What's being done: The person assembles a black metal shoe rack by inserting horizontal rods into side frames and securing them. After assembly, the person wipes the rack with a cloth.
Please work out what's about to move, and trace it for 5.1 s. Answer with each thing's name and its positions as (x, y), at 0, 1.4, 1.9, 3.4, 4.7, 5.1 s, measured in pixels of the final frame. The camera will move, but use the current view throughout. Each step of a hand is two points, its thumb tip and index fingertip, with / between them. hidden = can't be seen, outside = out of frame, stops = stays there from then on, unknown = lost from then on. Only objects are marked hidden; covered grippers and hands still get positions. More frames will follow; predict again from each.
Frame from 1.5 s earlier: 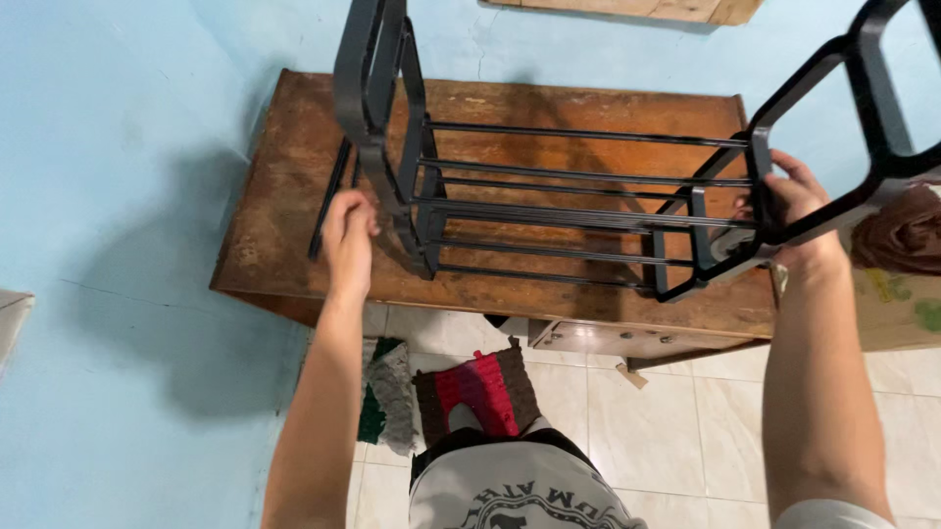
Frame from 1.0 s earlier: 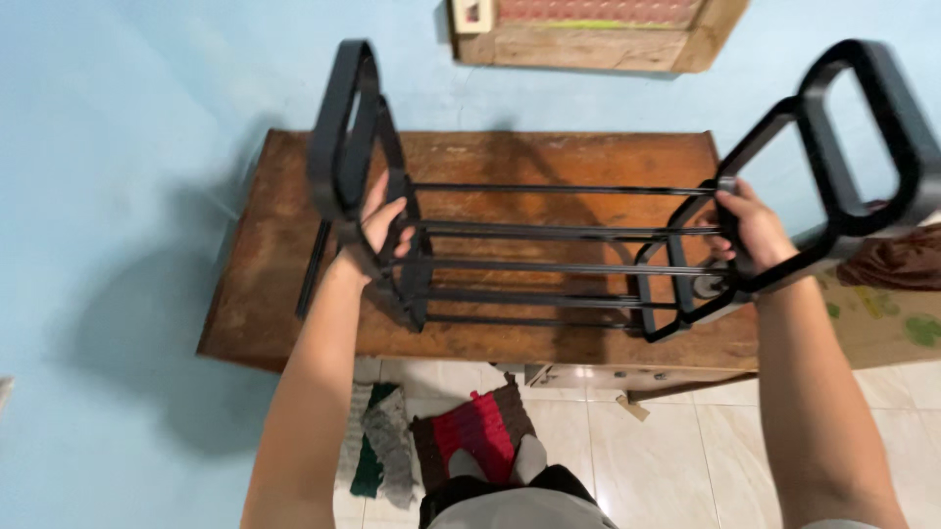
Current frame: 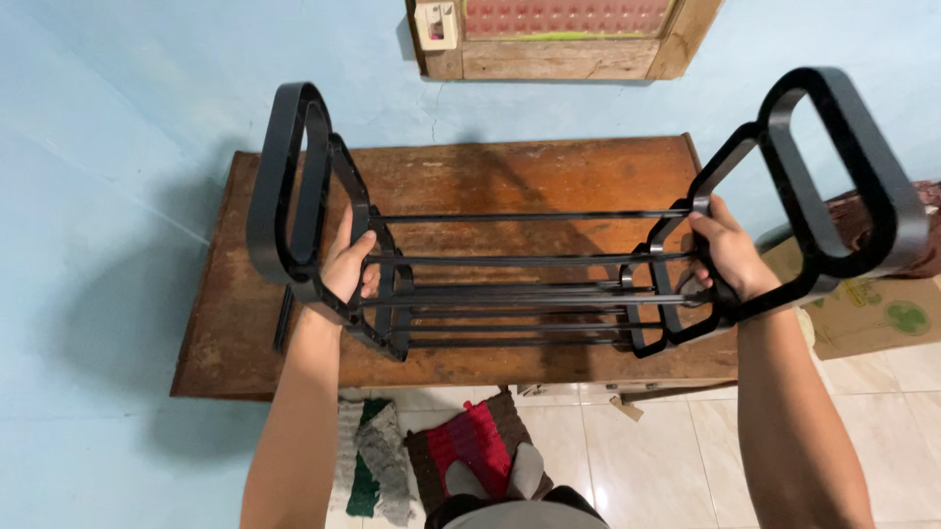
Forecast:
left hand: (374, 236)/(356, 198) (393, 212)/(383, 205) (372, 224)/(361, 200) (372, 227)/(352, 192) (328, 270)/(339, 239) (336, 269)/(342, 239)
right hand: (695, 216)/(688, 198) (689, 200)/(683, 206) (721, 193)/(702, 194) (686, 211)/(682, 182) (703, 260)/(696, 215) (713, 260)/(707, 214)

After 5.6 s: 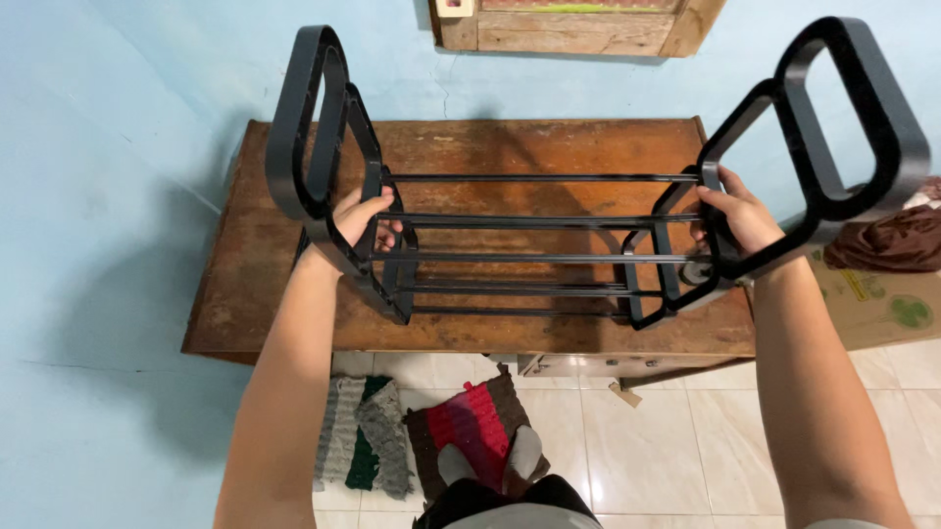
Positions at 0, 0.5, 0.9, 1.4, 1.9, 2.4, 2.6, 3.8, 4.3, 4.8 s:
thin black metal rod: hidden hidden hidden (322, 243) (322, 243) (322, 243) (322, 243) (322, 252) (313, 280) (418, 349)
left hand: (388, 196)/(389, 193) (394, 196)/(391, 200) (390, 192)/(385, 207) (345, 275)/(351, 265) (293, 375)/(303, 361) (247, 401)/(255, 388) (253, 370)/(263, 360) (282, 316)/(293, 314) (274, 306)/(293, 284) (352, 380)/(367, 380)
right hand: (703, 189)/(706, 165) (696, 180)/(698, 172) (699, 181)/(696, 174) (763, 241)/(766, 222) (511, 357)/(508, 355) (309, 385)/(310, 378) (296, 354)/(299, 343) (313, 332)/(332, 324) (287, 376)/(301, 369) (346, 418)/(359, 401)

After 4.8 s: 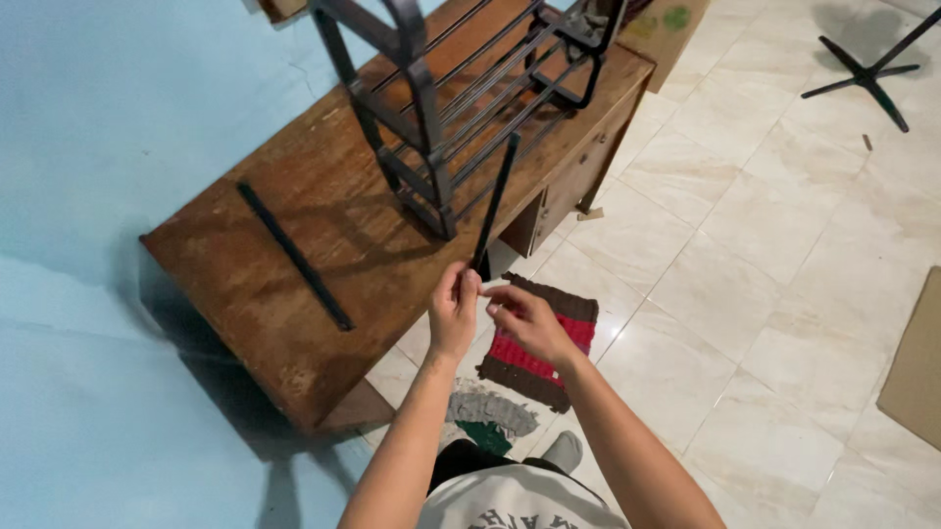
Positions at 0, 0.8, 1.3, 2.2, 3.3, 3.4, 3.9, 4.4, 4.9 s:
black metal shoe rack: (478, 91) (478, 91) (478, 91) (478, 91) (478, 91) (478, 91) (478, 91) (478, 91) (488, 70)
thin black metal rod: (494, 203) (580, 81) outside outside outside outside outside outside outside
left hand: (471, 272)/(477, 268) (549, 179)/(547, 174) (531, 57)/(529, 46) (413, 23)/(406, 22) outside outside (328, 35)/(319, 30) (307, 24)/(305, 24) outside/(284, 15)
right hand: (490, 310)/(483, 297) (557, 136)/(547, 132) (545, 14)/(536, 20) outside outside outside outside outside outside

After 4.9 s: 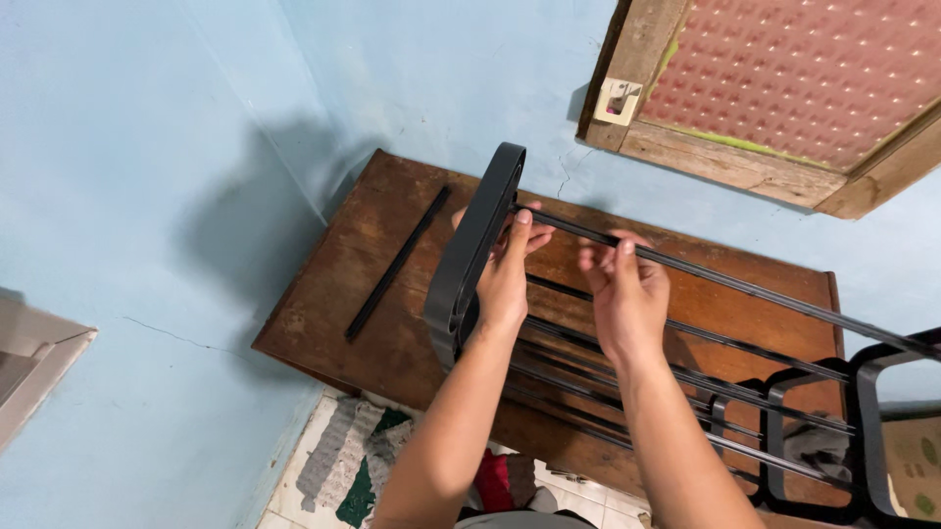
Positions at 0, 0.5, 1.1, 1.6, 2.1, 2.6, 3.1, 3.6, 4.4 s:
thin black metal rod: (728, 282) (731, 282) (771, 306) (734, 296) (746, 314) (734, 302) (717, 298) (723, 289) (719, 290)
left hand: (521, 216)/(502, 205) (506, 217)/(509, 200) (497, 225)/(508, 221) (496, 237)/(500, 230) (498, 241)/(504, 233) (483, 238)/(489, 225) (487, 244)/(480, 221) (491, 245)/(497, 227) (488, 248)/(494, 237)
right hand: (627, 243)/(609, 237) (545, 231)/(555, 201) (518, 218)/(529, 243) (510, 229)/(518, 244) (510, 221)/(506, 240) (505, 218)/(521, 244) (504, 219)/(508, 233) (509, 224)/(521, 245) (510, 225)/(522, 245)

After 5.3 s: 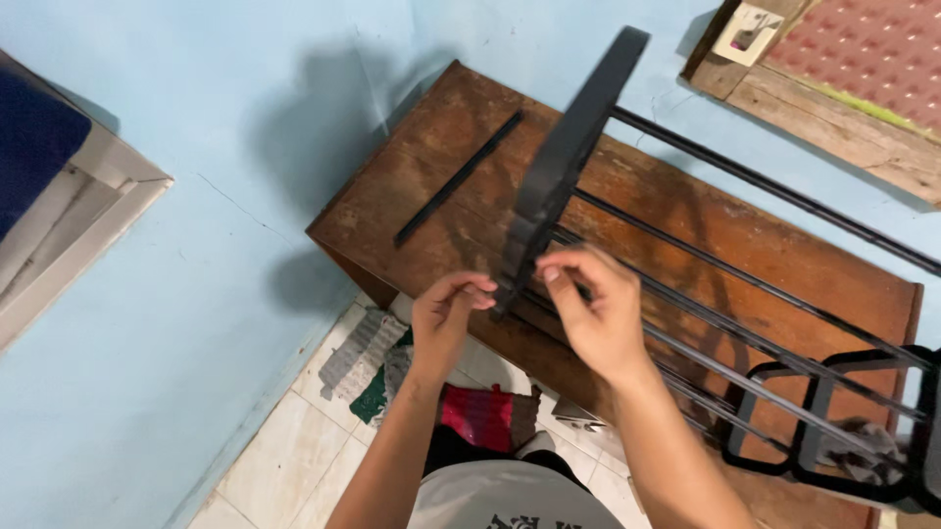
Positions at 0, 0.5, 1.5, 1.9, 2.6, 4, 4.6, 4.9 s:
thin black metal rod: (457, 178) (457, 178) (449, 165) (437, 170) (449, 175) (707, 372) (785, 318) (818, 331)
left hand: (468, 288)/(483, 278) (357, 247)/(369, 240) (404, 221)/(413, 197) (395, 230)/(409, 210) (400, 244)/(412, 237) (519, 336)/(528, 306) (634, 244)/(646, 230) (639, 216)/(651, 203)
right hand: (549, 267)/(542, 261) (405, 252)/(405, 244) (423, 223)/(430, 217) (422, 220)/(430, 217) (408, 208)/(415, 203) (705, 372)/(695, 379) (753, 297)/(750, 298) (679, 232)/(694, 200)

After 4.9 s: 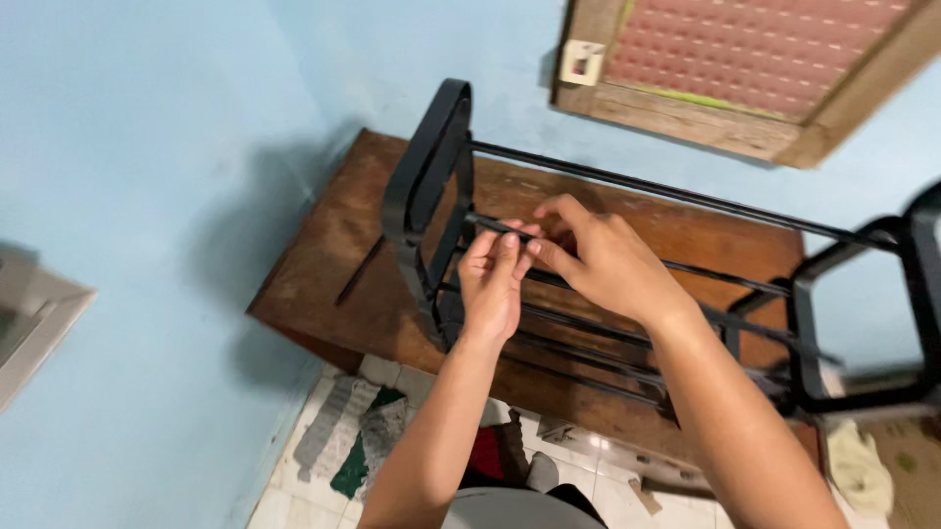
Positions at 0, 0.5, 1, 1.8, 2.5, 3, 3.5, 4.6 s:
thin black metal rod: (684, 301) (667, 238) (663, 215) (651, 226) (583, 224) (677, 222) (460, 188) (587, 220)
left hand: (510, 240)/(519, 226) (467, 215)/(447, 187) (455, 198)/(455, 178) (454, 197)/(450, 175) (461, 200)/(471, 190) (453, 198)/(433, 169) (442, 204)/(439, 175) (451, 199)/(435, 169)
right hand: (533, 246)/(541, 216) (515, 207)/(506, 183) (508, 199)/(497, 172) (503, 202)/(501, 191) (473, 181)/(486, 207) (475, 192)/(479, 201) (463, 183)/(482, 207) (464, 191)/(469, 210)

